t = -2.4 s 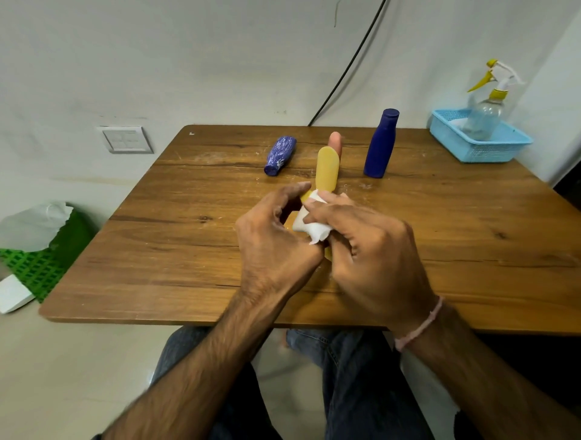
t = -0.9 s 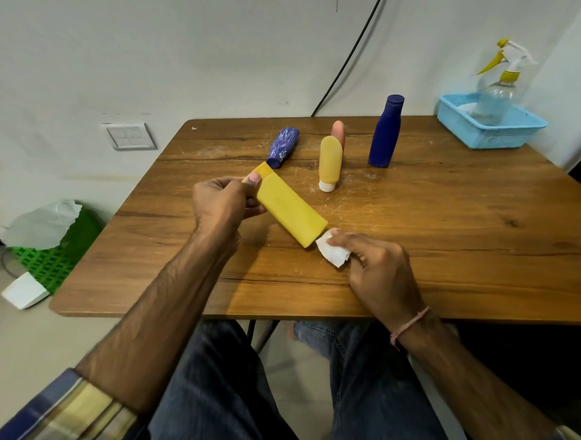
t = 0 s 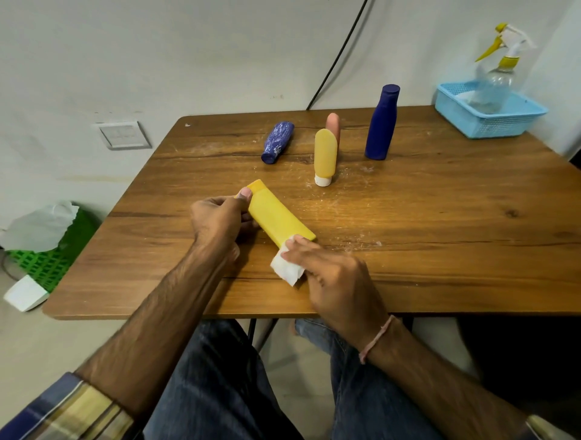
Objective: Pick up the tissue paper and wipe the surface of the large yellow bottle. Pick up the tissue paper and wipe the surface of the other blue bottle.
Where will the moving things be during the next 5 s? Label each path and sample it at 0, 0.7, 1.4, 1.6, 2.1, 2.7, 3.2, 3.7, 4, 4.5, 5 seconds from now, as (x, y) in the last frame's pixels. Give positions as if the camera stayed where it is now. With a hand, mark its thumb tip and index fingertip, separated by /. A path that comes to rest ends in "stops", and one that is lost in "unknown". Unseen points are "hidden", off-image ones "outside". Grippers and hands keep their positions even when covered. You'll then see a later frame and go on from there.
white tissue paper: (287, 265) (311, 225) (338, 221) (338, 221) (336, 222) (335, 222) (335, 222) (343, 218) (357, 210) (313, 230) (308, 226)
large yellow bottle: (278, 216) (277, 182) (285, 143) stops
blue bottle: (278, 142) (278, 142) (278, 142) (278, 142) (278, 142) (273, 142) (250, 163) (241, 218) (307, 234) (332, 225) (331, 224)
left hand: (249, 189)/(248, 200) (240, 166)/(242, 170) (279, 110)/(266, 108) (292, 112)/(271, 104) (304, 128)/(277, 113) (286, 158)/(257, 162) (236, 186)/(221, 187) (210, 245)/(199, 232) (276, 258)/(264, 243) (304, 252)/(289, 240) (301, 257)/(285, 244)
right hand: (315, 257)/(289, 241) (311, 229)/(299, 220) (342, 218)/(339, 203) (342, 219)/(338, 204) (340, 219)/(339, 204) (339, 218)/(335, 204) (338, 218)/(334, 203) (340, 216)/(341, 205) (354, 215)/(347, 204) (334, 240)/(317, 221) (324, 238)/(308, 220)

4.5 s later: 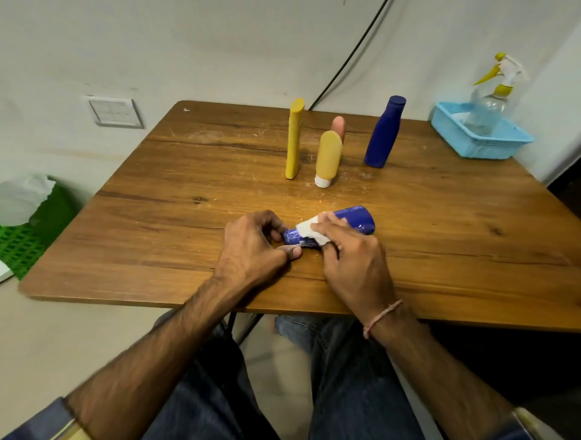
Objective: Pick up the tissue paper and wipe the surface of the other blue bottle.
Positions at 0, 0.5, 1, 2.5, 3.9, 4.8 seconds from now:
white tissue paper: (312, 230) (308, 224) (291, 240) (323, 224) (308, 221) (321, 203)
blue bottle: (332, 226) (330, 225) (329, 221) (320, 222) (319, 216) (303, 211)
left hand: (301, 250)/(287, 237) (298, 254)/(284, 240) (291, 249)/(281, 239) (301, 242)/(285, 230) (287, 233)/(283, 222) (292, 234)/(282, 215)
right hand: (332, 241)/(317, 220) (323, 238)/(308, 219) (311, 243)/(291, 224) (342, 231)/(325, 209) (327, 231)/(307, 208) (345, 212)/(324, 189)

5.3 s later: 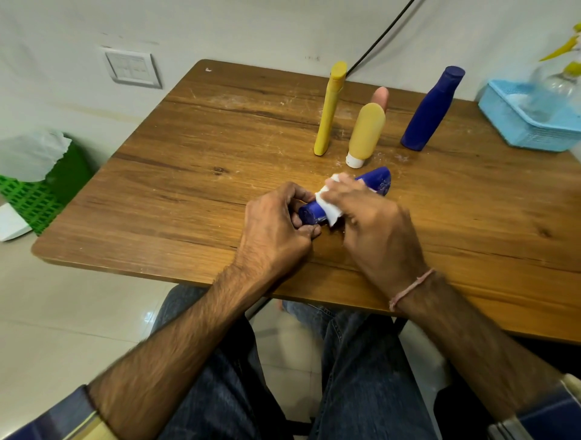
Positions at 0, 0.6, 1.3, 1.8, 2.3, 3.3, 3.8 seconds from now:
white tissue paper: (329, 202) (319, 207) (365, 191) (365, 189) (320, 213) (356, 184) (382, 176)
left hand: (312, 229)/(311, 200) (313, 218)/(311, 203) (321, 210)/(309, 203) (324, 211)/(309, 195) (309, 214)/(303, 201) (315, 194)/(302, 202) (317, 195)/(304, 203)
right hand: (348, 216)/(327, 189) (351, 221)/(321, 194) (394, 204)/(369, 175) (389, 203)/(366, 175) (349, 227)/(320, 197) (380, 201)/(361, 165) (404, 189)/(388, 157)

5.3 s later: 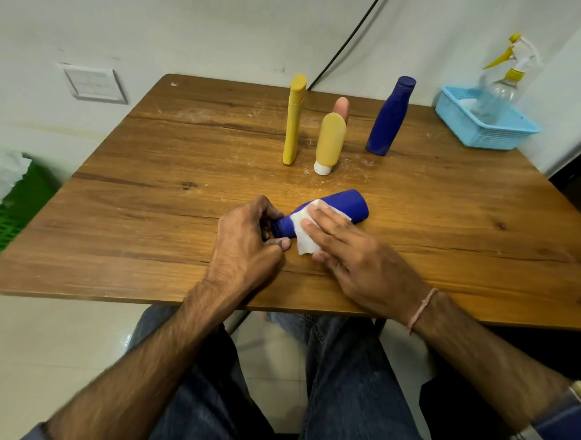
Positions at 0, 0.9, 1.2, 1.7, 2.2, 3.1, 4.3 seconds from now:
white tissue paper: (310, 227) (335, 200) (299, 215) (347, 192) (375, 201) (349, 226) (293, 236)
blue bottle: (325, 212) (315, 217) (324, 209) (318, 213) (327, 213) (324, 230) (324, 230)
left hand: (285, 243)/(278, 220) (287, 241)/(280, 216) (281, 241)/(278, 219) (282, 241)/(278, 213) (292, 228)/(273, 191) (300, 245)/(286, 211) (295, 250)/(279, 202)
right hand: (318, 251)/(309, 214) (338, 217)/(334, 186) (306, 243)/(281, 216) (365, 195)/(351, 174) (383, 202)/(379, 181) (364, 238)/(353, 215) (312, 243)/(292, 214)

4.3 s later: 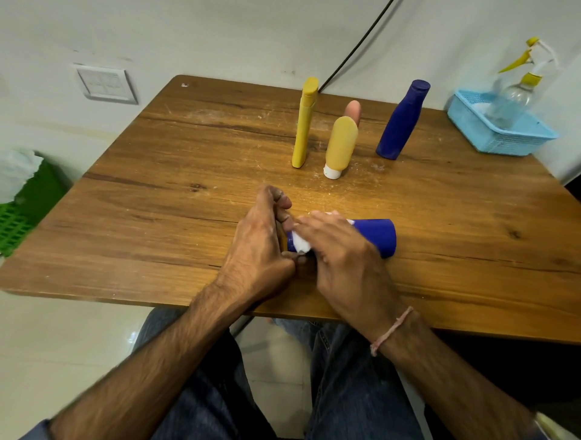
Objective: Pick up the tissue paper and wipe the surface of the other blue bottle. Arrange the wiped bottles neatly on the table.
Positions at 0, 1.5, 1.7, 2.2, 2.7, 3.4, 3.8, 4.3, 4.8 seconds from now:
white tissue paper: (302, 241) (387, 218) (368, 199) (351, 206) (412, 196) (409, 199) (427, 186) (507, 146) (515, 111)
blue bottle: (356, 236) (344, 233) (333, 210) (338, 187) (271, 112) (268, 119) stops
left hand: (303, 255)/(289, 206) (326, 238)/(307, 208) (352, 223)/(325, 191) (366, 200)/(345, 176) (293, 74)/(265, 59) (285, 92)/(248, 65) (437, 189)/(402, 190) (503, 138)/(486, 132) (495, 128)/(503, 118)
right hand: (321, 249)/(302, 219) (390, 207)/(388, 221) (375, 191)/(375, 179) (375, 192)/(361, 173) (419, 190)/(409, 183) (419, 189)/(401, 191) (443, 181)/(414, 183) (512, 140)/(518, 129) (534, 106)/(529, 99)

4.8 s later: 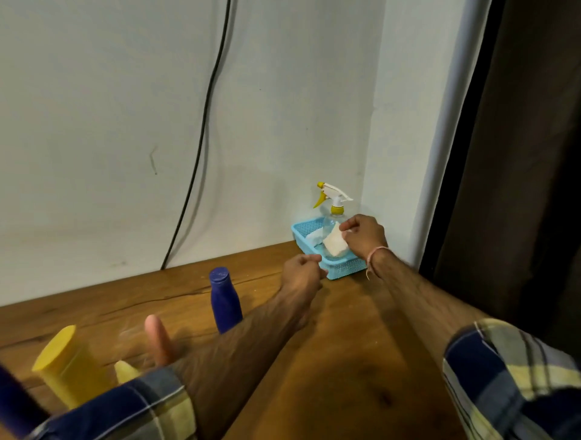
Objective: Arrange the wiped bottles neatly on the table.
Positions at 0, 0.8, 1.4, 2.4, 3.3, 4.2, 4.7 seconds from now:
large yellow bottle: (74, 370) (74, 370) (74, 370) (74, 370) (74, 370) (82, 275) (93, 263)
blue bottle: (16, 404) (16, 404) (16, 404) (122, 259) stops
blue bottle: (225, 300) (221, 299) (218, 298) (141, 255) (138, 259) stops
small pink tube: (159, 339) (159, 339) (159, 339) (159, 339) (159, 339) (151, 335) (168, 290)
left hand: (319, 275)/(322, 261) (255, 277)/(256, 256) outside (128, 291)/(127, 269) outside/(95, 367) (109, 298)/(87, 283) (119, 286)/(96, 272)
right hand: (347, 234)/(340, 229) (242, 314)/(248, 277) (213, 324)/(227, 303) (139, 279)/(154, 268) (186, 338)/(179, 318) (152, 376)/(165, 321) (166, 310)/(181, 277)

